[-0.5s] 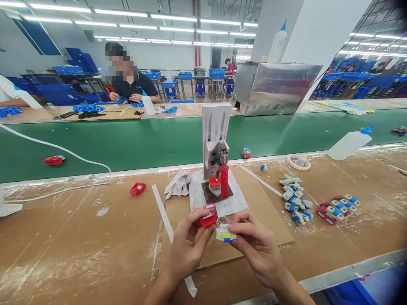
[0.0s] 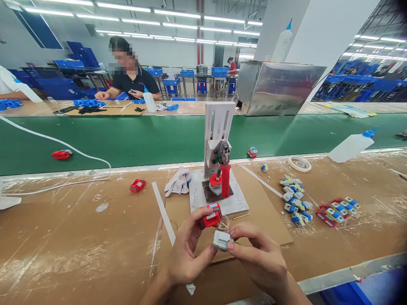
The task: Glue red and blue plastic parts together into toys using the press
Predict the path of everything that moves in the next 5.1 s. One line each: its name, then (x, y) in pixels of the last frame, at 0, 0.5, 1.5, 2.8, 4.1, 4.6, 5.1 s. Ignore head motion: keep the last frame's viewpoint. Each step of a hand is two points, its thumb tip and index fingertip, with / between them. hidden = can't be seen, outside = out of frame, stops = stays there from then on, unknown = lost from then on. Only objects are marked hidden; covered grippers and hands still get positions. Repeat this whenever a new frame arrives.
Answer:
red plastic toy body: (212, 215) (215, 217) (209, 217) (191, 179) hidden hidden (176, 199)
blue, grey and yellow toy part: (223, 241) (221, 234) (213, 232) hidden hidden hidden hidden
assembled red and blue toy: (215, 183) (215, 183) (215, 183) (202, 177) (338, 228) (334, 217) hidden
red press lever handle: (225, 180) (225, 180) (225, 180) (232, 102) (228, 100) stops
left hand: (214, 243)/(212, 212) (220, 249)/(217, 218) (207, 239)/(207, 210) (205, 177)/(195, 171) unknown
right hand: (236, 248)/(226, 250) (225, 240)/(225, 232) (223, 233)/(224, 211) (247, 110)/(247, 74) (337, 234)/(338, 229) (331, 218)/(330, 214) (318, 198)/(324, 194)

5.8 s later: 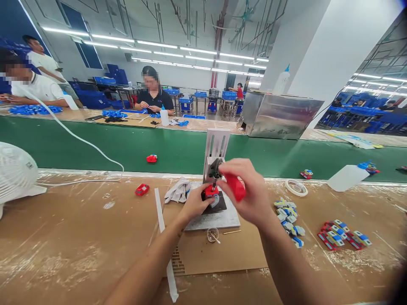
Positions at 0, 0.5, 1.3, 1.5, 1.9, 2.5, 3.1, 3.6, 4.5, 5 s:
red plastic toy body: (142, 190) (142, 190) (142, 190) (142, 190) (142, 190) (154, 187) (185, 211) (186, 215) (195, 223) (204, 232)
cotton swab: (215, 237) (215, 237) (215, 237) (215, 237) (215, 237) (215, 237) (214, 233) (218, 228) (222, 224) (217, 223)
red press lever handle: (234, 184) (227, 198) (222, 193) (218, 188) (218, 192) stops
left hand: (213, 199)/(215, 186) (214, 199)/(216, 186) (214, 199)/(217, 187) (213, 199)/(217, 187) (175, 192)/(176, 187) (158, 189)/(160, 187) (184, 211)/(188, 205) (183, 218)/(189, 209) (199, 230)/(197, 215) (209, 243)/(206, 226)
right hand: (221, 181)/(217, 171) (218, 185)/(220, 190) (213, 191)/(214, 191) (212, 188)/(214, 186) (235, 200)/(227, 199) (222, 233)/(221, 229) (216, 233)/(214, 238) (221, 226)/(221, 228) (225, 220)/(229, 221) (221, 218)/(225, 221)

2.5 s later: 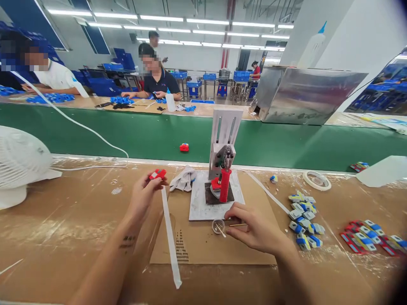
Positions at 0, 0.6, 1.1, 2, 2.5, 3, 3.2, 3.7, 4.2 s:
red plastic toy body: (158, 175) (189, 202) (190, 207) (199, 215) (209, 226) (208, 227) (208, 226) (204, 226) (201, 224)
cotton swab: (220, 230) (220, 226) (225, 222) (229, 217) (223, 217) stops
left hand: (161, 177)/(164, 175) (187, 203)/(192, 195) (186, 210)/(192, 201) (203, 223)/(201, 208) (214, 238)/(211, 220) (214, 240)/(211, 220) (214, 239)/(212, 220) (211, 235)/(209, 220) (208, 230)/(208, 217)
right hand: (228, 229)/(227, 224) (222, 227)/(220, 232) (228, 220)/(228, 222) (233, 214)/(237, 216) (227, 213)/(233, 216) (224, 214)/(229, 218) stops

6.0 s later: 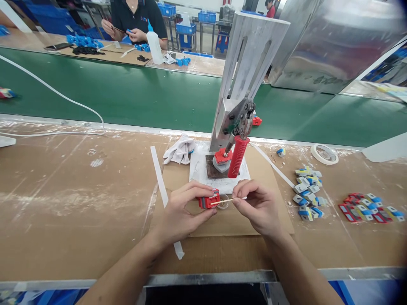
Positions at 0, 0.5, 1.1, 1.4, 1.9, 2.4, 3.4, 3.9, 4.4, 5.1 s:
red plastic toy body: (209, 200) (209, 200) (207, 200) (205, 199) (203, 200) (202, 199) (193, 185) (189, 178) (207, 197) (206, 210)
blue, grey and yellow toy part: (280, 152) (280, 152) (280, 152) (280, 152) (280, 152) (280, 152) (280, 152) (286, 148) (281, 200) (224, 211)
cotton swab: (226, 201) (225, 202) (226, 201) (228, 199) (228, 199) (228, 199) (223, 208) stops
left hand: (215, 209)/(216, 198) (215, 209)/(216, 198) (213, 207)/(214, 198) (211, 205)/(214, 196) (209, 205)/(214, 196) (208, 204)/(213, 195) (195, 189)/(191, 176) (191, 185)/(184, 171) (208, 210)/(205, 191) (214, 222)/(222, 202)
right hand: (231, 199)/(239, 202) (229, 199)/(237, 203) (230, 199)/(239, 203) (231, 197)/(240, 202) (232, 198)/(240, 203) (232, 198)/(238, 203) (302, 163)/(297, 162) (279, 149)/(286, 146) (302, 205)/(288, 184) (234, 222)/(216, 214)

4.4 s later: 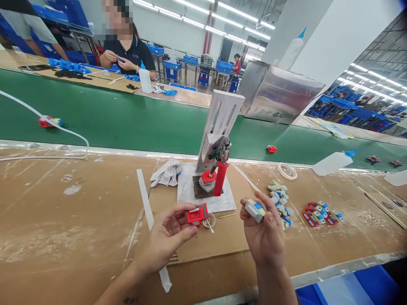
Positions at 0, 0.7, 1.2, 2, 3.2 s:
red plastic toy body: (196, 214) (196, 227) (187, 224) (198, 228) (197, 189)
blue, grey and yellow toy part: (255, 210) (212, 225) (195, 226) (200, 246) (193, 194)
red press lever handle: (220, 179) (220, 179) (220, 179) (220, 179) (246, 88)
left hand: (198, 226)/(195, 209) (204, 237)/(209, 218) (204, 240)/(206, 212) (207, 266)/(204, 222) (191, 203)/(206, 194)
right hand: (267, 212)/(257, 196) (220, 233)/(206, 226) (208, 240)/(187, 231) (206, 258)/(206, 219) (354, 43)/(269, 35)

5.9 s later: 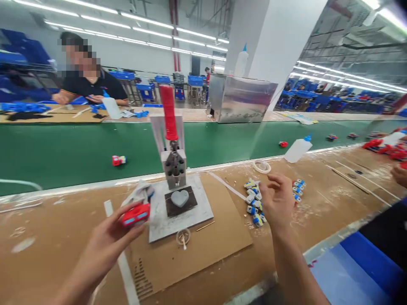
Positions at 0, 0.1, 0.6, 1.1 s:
red plastic toy body: hidden (149, 205) (178, 190) (178, 191)
red press lever handle: (169, 113) (169, 113) (183, 131) (189, 200)
right hand: (264, 183)/(270, 177) (248, 172)/(252, 163) (160, 143)/(156, 127) (192, 203)/(186, 180)

